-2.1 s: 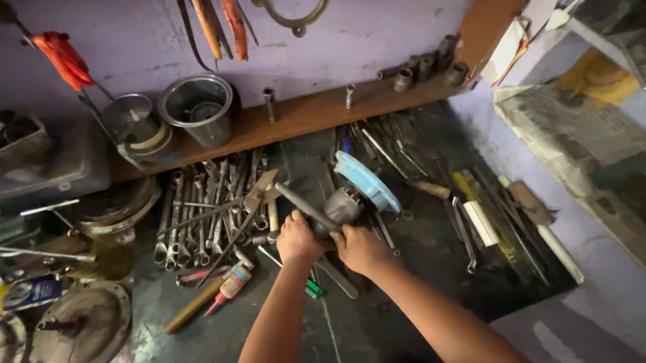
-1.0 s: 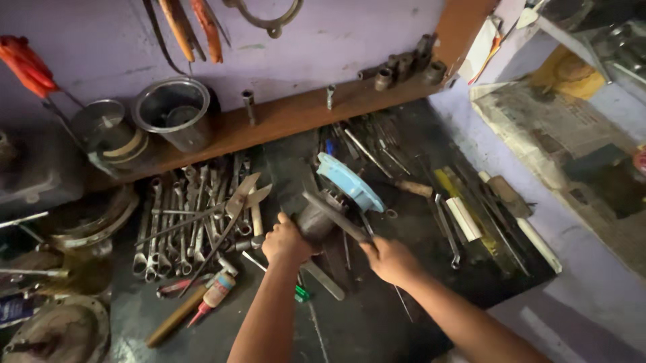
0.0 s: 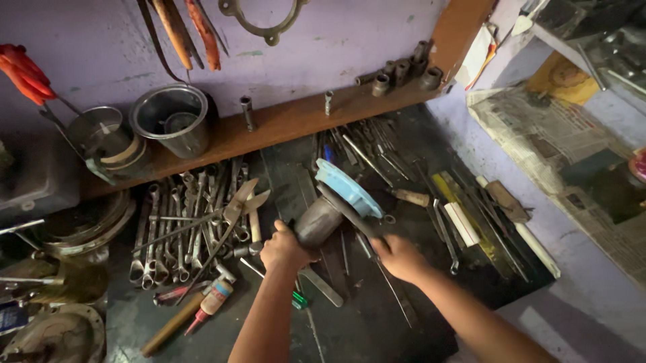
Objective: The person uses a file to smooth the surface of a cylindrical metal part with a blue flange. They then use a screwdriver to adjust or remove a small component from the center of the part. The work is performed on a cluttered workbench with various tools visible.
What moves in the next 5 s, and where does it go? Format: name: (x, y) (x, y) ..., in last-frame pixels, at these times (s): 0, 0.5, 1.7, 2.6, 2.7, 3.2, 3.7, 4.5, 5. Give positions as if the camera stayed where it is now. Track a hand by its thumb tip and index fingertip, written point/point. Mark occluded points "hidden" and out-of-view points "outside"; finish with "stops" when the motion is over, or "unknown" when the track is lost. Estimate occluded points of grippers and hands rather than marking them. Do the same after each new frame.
long flat metal file: (349, 212) (355, 217) (352, 214) (317, 214) (329, 216) (296, 207) (322, 205) (331, 182) (326, 182)
left hand: (322, 259)/(280, 229) (320, 261)/(280, 228) (318, 257)/(277, 221) (317, 257)/(286, 236) (318, 257)/(290, 241) (310, 260)/(289, 246) (303, 255)/(288, 240) (281, 206)/(266, 204) (315, 201)/(316, 202)
right hand: (375, 240)/(380, 247) (382, 243)/(386, 251) (377, 234)/(388, 259) (347, 230)/(353, 235) (361, 234)/(368, 233) (322, 229)/(330, 240) (354, 223)/(353, 248) (356, 215)/(349, 225) (354, 217)/(347, 224)

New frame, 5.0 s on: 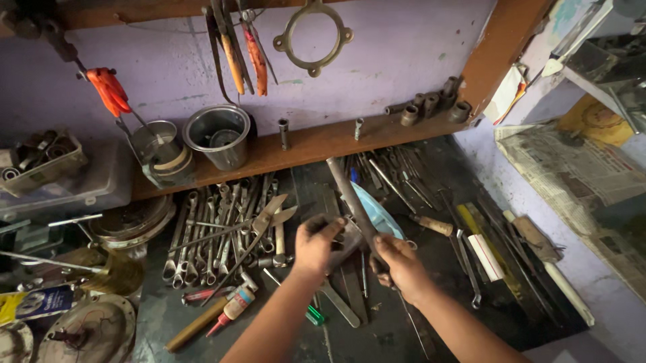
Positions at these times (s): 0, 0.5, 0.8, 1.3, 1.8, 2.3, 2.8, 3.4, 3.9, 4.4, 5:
long flat metal file: (354, 204) (349, 213) (341, 215) (340, 230) (338, 228) (330, 224) (343, 216) (369, 229) (367, 228) (369, 231) (380, 240)
left hand: (342, 220)/(343, 222) (269, 223)/(250, 171) (311, 247)/(291, 221) (334, 260)/(315, 250) (334, 259)/(317, 245) (335, 260)/(311, 242) (335, 258)/(312, 243) (339, 261)/(318, 245) (339, 278)/(323, 256) (337, 274)/(321, 250) (337, 274)/(323, 250)
right hand: (379, 240)/(371, 246) (366, 245)/(365, 254) (362, 248)/(360, 242) (364, 257)/(370, 264) (365, 256)/(368, 259) (360, 250)/(364, 254) (370, 242)/(375, 253) (397, 257)/(404, 268) (397, 258)/(404, 267) (393, 262)/(401, 268) (409, 273)/(416, 276)

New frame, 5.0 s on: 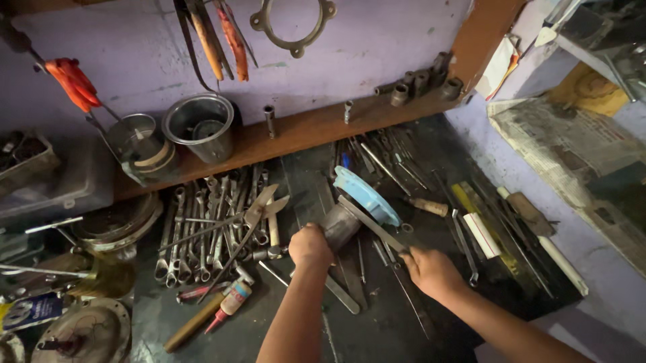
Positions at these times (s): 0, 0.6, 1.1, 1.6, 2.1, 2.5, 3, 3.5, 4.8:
long flat metal file: (373, 225) (348, 208) (359, 222) (355, 214) (350, 210) (344, 202) (364, 225) (376, 234) (348, 168)
right hand: (403, 255)/(410, 258) (375, 240)/(384, 240) (391, 256)/(399, 255) (395, 258)/(394, 245) (385, 238)/(385, 236) (376, 230)/(377, 229) (395, 265)/(402, 252) (413, 267)/(418, 256) (369, 200)/(384, 190)

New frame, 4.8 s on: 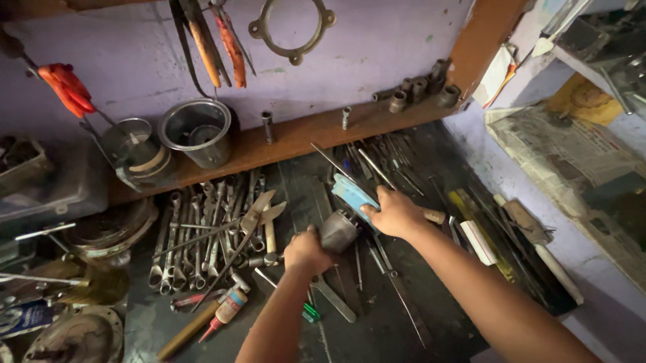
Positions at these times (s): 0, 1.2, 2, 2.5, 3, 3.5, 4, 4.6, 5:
metal rotor with blue flange: (340, 229) (347, 245) (357, 206) (353, 204) (332, 211) (343, 204) (390, 202) (402, 206) (390, 204)
long flat metal file: (346, 175) (358, 176) (407, 161) (403, 157) (369, 149) hidden hidden hidden hidden
left hand: (340, 263)/(316, 237) (320, 295)/(317, 285) (305, 200)/(302, 196) (298, 203)/(290, 192) (309, 231)/(307, 200) (316, 208)/(320, 192) (380, 181)/(376, 178) (389, 190)/(388, 179) (370, 200)/(376, 187)
right hand: (366, 208)/(382, 198) (381, 212)/(393, 191) (406, 193)/(413, 192) (400, 191)/(405, 188) (371, 184)/(383, 183) (386, 196)/(393, 215) (397, 254)/(403, 246) (335, 256)/(338, 248) (428, 207)/(426, 200)

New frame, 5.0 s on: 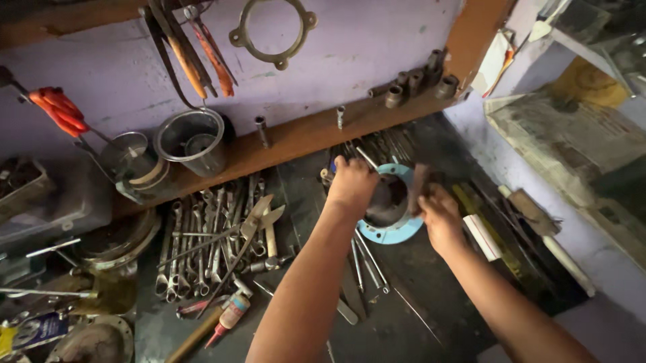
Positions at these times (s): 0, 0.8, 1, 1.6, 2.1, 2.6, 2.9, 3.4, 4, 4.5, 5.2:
metal rotor with blue flange: (383, 200) (352, 208) (344, 211) (338, 238) (302, 247) (301, 242) (273, 246) (268, 247) (312, 232) stops
piece of brown sandpaper: (419, 188) (409, 175) (396, 169) (388, 191) (346, 199) (369, 245) (379, 246) (394, 247) (412, 248) (334, 224) hidden
blue-handled screwdriver: (334, 166) (334, 166) (334, 166) (334, 166) (334, 166) (334, 166) (334, 166) (293, 186) stops
slim silver wrench: (372, 262) (372, 262) (372, 262) (372, 262) (372, 262) (372, 262) (387, 275) (401, 288) (421, 259) (435, 240) (435, 240)
wide rusty flat file: (350, 282) (350, 282) (350, 282) (350, 282) (350, 282) (350, 282) (350, 282) (366, 284) hidden hidden hidden
left hand: (362, 197)/(368, 183) (341, 242)/(319, 202) (324, 244)/(309, 205) (330, 268)/(309, 251) (274, 279)/(266, 246) (281, 268)/(268, 228) (260, 278)/(241, 241) (256, 279)/(236, 243) (286, 242)/(283, 224) (282, 235)/(286, 224) (351, 191)/(351, 187)
right hand: (422, 201)/(420, 193) (402, 184)/(406, 177) (391, 179)/(395, 174) (381, 195)/(378, 191) (340, 200)/(338, 197) (370, 243)/(369, 239) (366, 285)/(348, 278) (373, 280)/(357, 268) (408, 251)/(403, 245) (344, 234)/(332, 229) (360, 243)/(345, 237)

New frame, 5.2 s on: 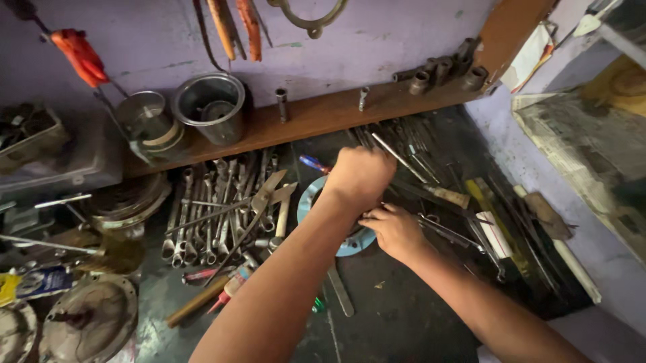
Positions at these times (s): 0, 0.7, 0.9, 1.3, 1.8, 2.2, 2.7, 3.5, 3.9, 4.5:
metal rotor with blue flange: (331, 209) (351, 206) (355, 207) (350, 209) (364, 209) stops
left hand: (378, 175)/(378, 170) (419, 201)/(419, 184) (421, 205)/(420, 191) (418, 208)/(423, 187) (334, 210)/(319, 181) (346, 232)/(316, 183) (347, 255)/(321, 186) (348, 253)/(315, 184) (344, 255)/(314, 188) (345, 252)/(325, 191)
right hand: (377, 229)/(362, 222) (388, 244)/(376, 238) (385, 257)/(370, 246) (386, 243)/(369, 233) (382, 253)/(364, 234) (390, 245)/(377, 228) (380, 260)/(369, 241) (385, 255)/(376, 236) (383, 243)/(382, 225) (391, 250)/(380, 228)

